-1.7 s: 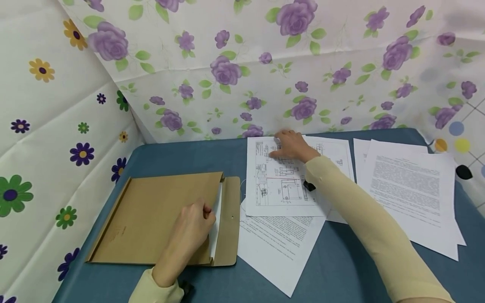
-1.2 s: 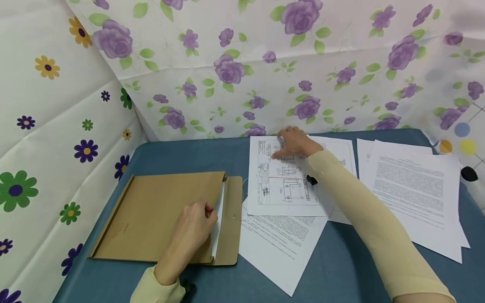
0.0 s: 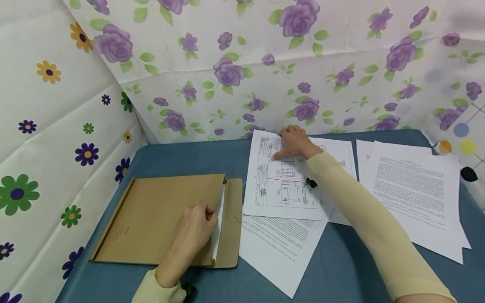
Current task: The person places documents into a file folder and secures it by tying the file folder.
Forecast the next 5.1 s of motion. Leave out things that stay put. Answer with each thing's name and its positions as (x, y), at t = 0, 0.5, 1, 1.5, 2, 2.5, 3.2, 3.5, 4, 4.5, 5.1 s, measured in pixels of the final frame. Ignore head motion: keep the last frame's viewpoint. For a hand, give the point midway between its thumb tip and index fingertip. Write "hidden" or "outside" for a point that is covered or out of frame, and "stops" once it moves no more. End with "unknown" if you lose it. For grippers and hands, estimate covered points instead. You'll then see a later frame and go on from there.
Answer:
technical drawing sheet with straight red line: (284, 175) (284, 182) (292, 185) (299, 196) (301, 212) (311, 215) (304, 203) (303, 209) (291, 210) (281, 221) (268, 229)
right hand: (272, 147) (284, 145) (301, 143) (315, 151) (323, 166) (335, 173) (342, 181) (339, 189) (332, 196) (320, 209) (309, 220)

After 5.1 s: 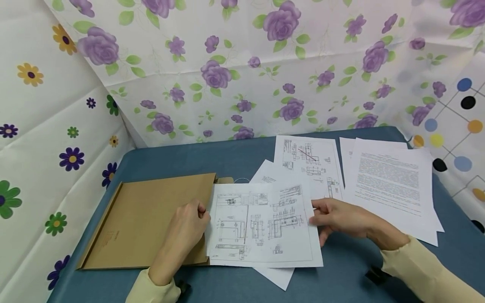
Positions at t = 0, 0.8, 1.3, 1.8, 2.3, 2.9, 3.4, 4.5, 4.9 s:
technical drawing sheet with straight red line: (259, 226) (240, 221) (237, 220) (235, 221) (233, 220) (230, 220) (228, 220) (222, 220) (218, 220)
right hand: (297, 214) (283, 216) (276, 215) (269, 216) (261, 217) (253, 218) (248, 218) (233, 220) (226, 220)

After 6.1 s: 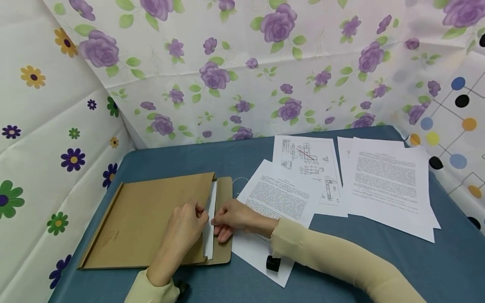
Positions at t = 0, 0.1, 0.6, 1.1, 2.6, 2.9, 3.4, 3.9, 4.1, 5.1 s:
technical drawing sheet with diagonal red line: (307, 173) (307, 173) (307, 173) (307, 173) (307, 173) (307, 171) (306, 174) (304, 174) (304, 171) (322, 151)
right hand: (212, 224) (210, 224) (209, 226) (228, 209) (297, 146) (297, 145) (293, 146) (297, 146) (305, 143) (345, 120)

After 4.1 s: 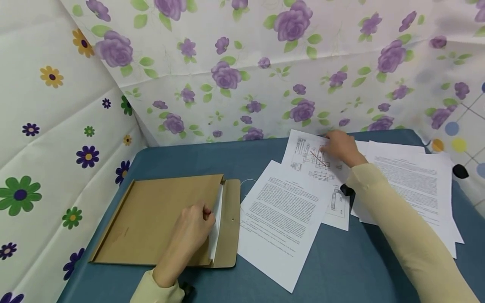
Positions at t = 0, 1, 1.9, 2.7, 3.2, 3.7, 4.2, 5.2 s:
technical drawing sheet with diagonal red line: (316, 175) (336, 155) (354, 117) (308, 168) (295, 214) (281, 214) (267, 221) (252, 223)
right hand: (317, 145) (362, 122) (389, 109) (347, 159) (330, 195) (318, 196) (306, 211) (292, 221)

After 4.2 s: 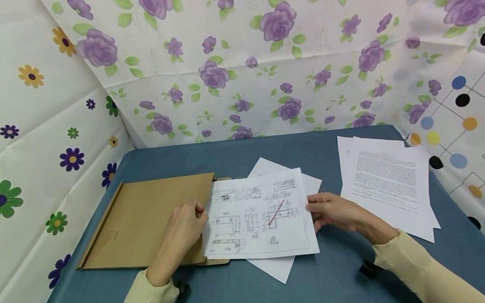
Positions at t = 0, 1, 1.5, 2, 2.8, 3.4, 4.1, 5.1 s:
technical drawing sheet with diagonal red line: (258, 217) (243, 220) (238, 220) (235, 220) (231, 218) (227, 218) (219, 221) (213, 221)
right hand: (295, 206) (282, 217) (277, 217) (271, 216) (254, 212) (247, 214) (231, 219) (216, 221)

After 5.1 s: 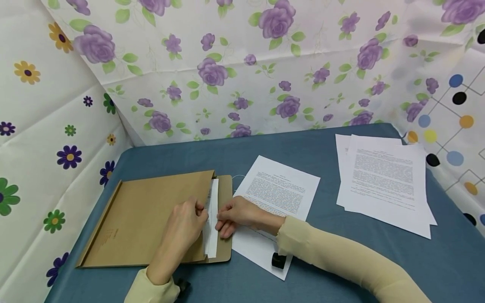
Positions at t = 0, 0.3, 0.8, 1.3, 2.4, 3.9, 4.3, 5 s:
printed text sheet: (272, 206) (272, 206) (272, 206) (272, 206) (272, 206) (273, 209) (282, 196) (313, 165)
right hand: (215, 219) (213, 221) (213, 226) (213, 221) (284, 169) (294, 178) (306, 176) (336, 157)

